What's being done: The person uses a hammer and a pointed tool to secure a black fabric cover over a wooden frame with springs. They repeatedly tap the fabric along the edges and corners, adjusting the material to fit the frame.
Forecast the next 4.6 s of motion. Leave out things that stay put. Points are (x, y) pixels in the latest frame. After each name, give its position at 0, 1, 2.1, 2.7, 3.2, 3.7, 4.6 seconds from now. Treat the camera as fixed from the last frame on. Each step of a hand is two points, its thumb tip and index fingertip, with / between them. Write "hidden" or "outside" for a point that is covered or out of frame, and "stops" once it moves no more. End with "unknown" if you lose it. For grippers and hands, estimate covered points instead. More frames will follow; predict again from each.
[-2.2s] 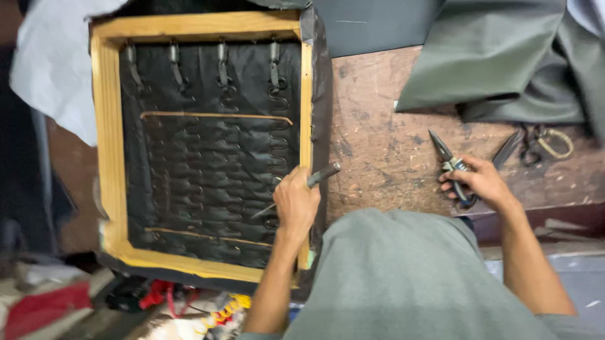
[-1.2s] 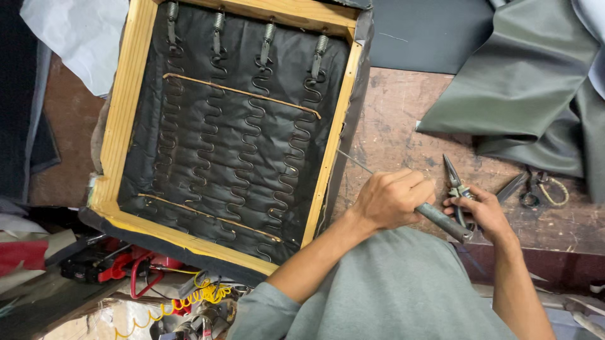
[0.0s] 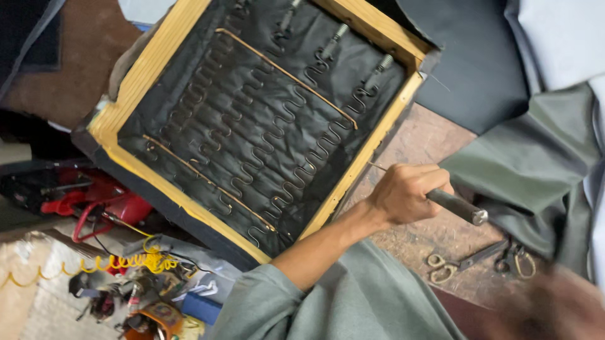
gray-handled screwdriver: (427, 192) (303, 122) (362, 177) (346, 176) (393, 219) (399, 194) (308, 129)
blue-handled needle-nose pliers: (472, 253) (569, 284) (484, 267) (475, 265) (486, 327) (438, 248) (507, 273)
left hand: (446, 189)/(440, 191) (319, 110)/(309, 115) (390, 162)/(367, 178) (381, 159)/(357, 180) (414, 210)/(401, 212) (418, 189)/(407, 191) (317, 109)/(301, 120)
right hand: (480, 281)/(496, 232) (507, 274)/(544, 269) (453, 282)/(500, 250) (446, 283)/(492, 249) (447, 294)/(486, 274) (434, 276)/(453, 243) (468, 285)/(527, 258)

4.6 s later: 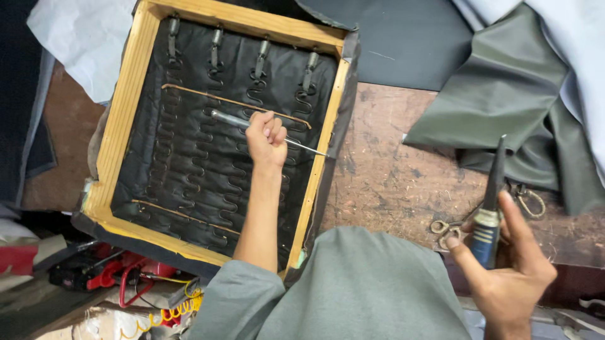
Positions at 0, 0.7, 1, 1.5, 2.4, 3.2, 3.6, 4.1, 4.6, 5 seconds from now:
gray-handled screwdriver: (269, 134) (320, 127) (393, 173) (372, 186) (293, 175) (367, 197) (364, 190) (281, 132) (257, 153) (295, 189)
blue-handled needle-nose pliers: (488, 215) (459, 220) (511, 218) (508, 219) (456, 225) (528, 317) (435, 246) (510, 234) (439, 202) (364, 208)
left hand: (271, 112)/(260, 128) (340, 136)/(342, 139) (403, 167)/(400, 172) (392, 173)/(379, 184) (318, 148)/(304, 175) (388, 191)/(375, 194) (385, 187)/(375, 187) (297, 133)/(292, 140) (254, 132)/(244, 153) (325, 175)/(306, 176)
right hand: (455, 238)/(503, 194) (434, 244)/(472, 197) (473, 240)/(532, 200) (469, 240)/(522, 201) (434, 248)/(467, 204) (437, 254)/(471, 226) (439, 255)/(466, 237) (452, 251)/(505, 209) (427, 232)/(438, 179) (364, 230)/(358, 198)

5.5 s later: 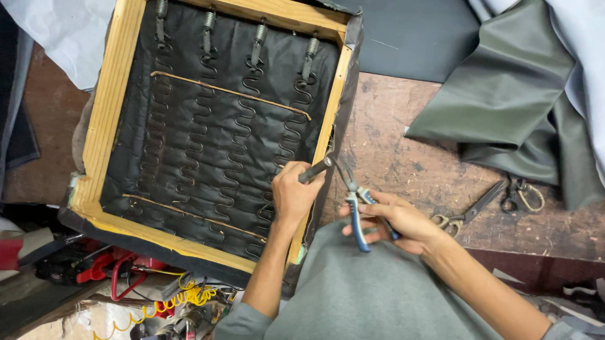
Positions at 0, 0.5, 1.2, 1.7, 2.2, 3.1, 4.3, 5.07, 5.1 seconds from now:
gray-handled screwdriver: (304, 177) (301, 171) (301, 170) (301, 170) (300, 171) (303, 170) (383, 143) (330, 176) (330, 176)
blue-handled needle-nose pliers: (357, 198) (348, 199) (343, 200) (344, 200) (339, 195) (355, 202) (437, 200) (435, 193) (434, 192)
left hand: (322, 172)/(310, 168) (323, 172)/(308, 172) (323, 172)/(309, 170) (323, 171)/(310, 170) (323, 174)/(310, 171) (325, 176)/(305, 171) (388, 141)/(386, 130) (336, 159)/(310, 141) (336, 158)/(312, 142)
right hand: (362, 205)/(349, 198) (351, 204)/(338, 199) (346, 206)/(334, 200) (347, 205)/(334, 199) (343, 197)/(331, 195) (350, 208)/(337, 199) (427, 207)/(428, 201) (424, 199)/(425, 194) (424, 199)/(426, 194)

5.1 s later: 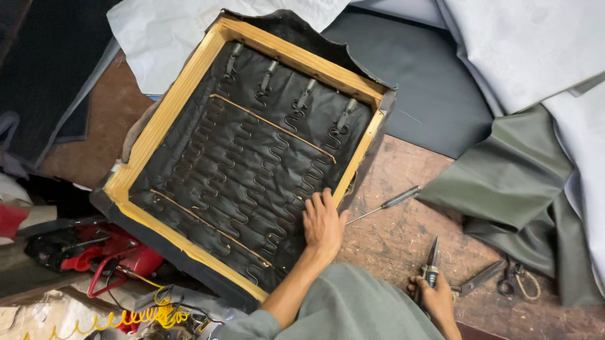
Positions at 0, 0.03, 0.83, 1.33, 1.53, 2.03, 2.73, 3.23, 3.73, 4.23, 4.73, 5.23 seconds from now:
wooden seat frame with springs and dark cover: (244, 161) (244, 160) (219, 195) (155, 157) (169, 173) (194, 180) (204, 175) (208, 172) (206, 170) (208, 168) (216, 168) (214, 171)
blue-handled needle-nose pliers: (429, 274) (429, 273) (422, 232) (352, 198) (293, 198) (296, 220) (313, 219) (312, 238) (324, 215) (400, 259) (372, 262) (338, 254)
left hand: (345, 213)/(326, 191) (345, 212)/(327, 193) (226, 270)/(211, 228) (148, 165)/(136, 130) (175, 190)/(158, 156) (232, 214)/(211, 182) (253, 211)/(243, 190) (260, 220)/(248, 190) (265, 217)/(253, 188) (277, 217)/(267, 192) (303, 228)/(296, 203) (303, 225)/(303, 216)
right hand: (418, 278)/(420, 273) (418, 277)/(420, 273) (409, 243)/(410, 222) (344, 215)/(341, 185) (299, 223)/(288, 188) (302, 237)/(288, 207) (314, 234)/(304, 207) (317, 250)/(301, 245) (329, 232)/(328, 223) (400, 269)/(402, 262) (364, 277)/(365, 265) (336, 266)/(331, 255)

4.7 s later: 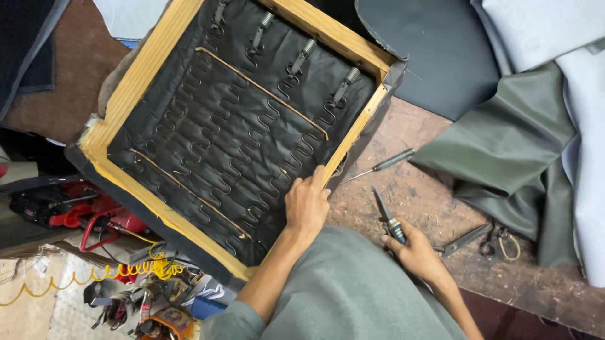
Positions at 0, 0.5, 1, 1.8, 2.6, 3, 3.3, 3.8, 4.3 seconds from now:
wooden seat frame with springs and dark cover: (234, 123) (233, 126) (233, 126) (233, 126) (233, 126) (240, 136) (234, 128) stops
blue-handled needle-nose pliers: (392, 225) (364, 220) (370, 215) (393, 205) (353, 205) (357, 221) (354, 215) (353, 202) (359, 206)
left hand: (328, 191)/(322, 166) (330, 190)/(330, 181) (327, 194)/(330, 176) (338, 187)/(337, 183) (340, 204)/(340, 194) (341, 198)/(335, 190) (340, 201)/(337, 190) (335, 191)/(332, 176) (330, 187)/(325, 170)
right hand: (384, 239)/(384, 227) (364, 232)/(356, 220) (367, 228)/(362, 224) (379, 216)/(380, 206) (351, 205)/(338, 203) (355, 209)/(348, 215) (357, 212)/(340, 209) (354, 199)/(347, 202) (360, 206)/(345, 201)

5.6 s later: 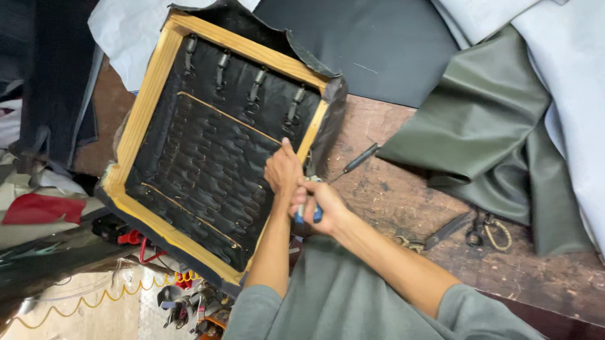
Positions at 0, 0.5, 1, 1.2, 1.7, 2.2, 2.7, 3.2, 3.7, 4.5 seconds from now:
wooden seat frame with springs and dark cover: (216, 151) (199, 145) (196, 151) (196, 151) (196, 151) (196, 151) (201, 149) stops
blue-handled needle-nose pliers: (308, 194) (337, 197) (340, 192) (339, 192) (336, 192) (332, 196) (308, 208) (293, 204) (292, 203) (322, 230)
left hand: (283, 138)/(287, 153) (268, 134)/(269, 149) (300, 154)/(299, 150) (321, 163)/(318, 157) (318, 159)/(316, 159) (284, 225)/(283, 226) (262, 188)/(255, 185) (266, 187)/(260, 185) stops
right hand: (298, 177)/(299, 184) (334, 187)/(329, 189) (336, 187)/(325, 187) (333, 189)/(324, 188) (331, 190)/(326, 193) (331, 202)/(320, 196) (303, 225)/(297, 201) (279, 215)/(286, 196) (278, 201)/(282, 199) (313, 242)/(318, 224)

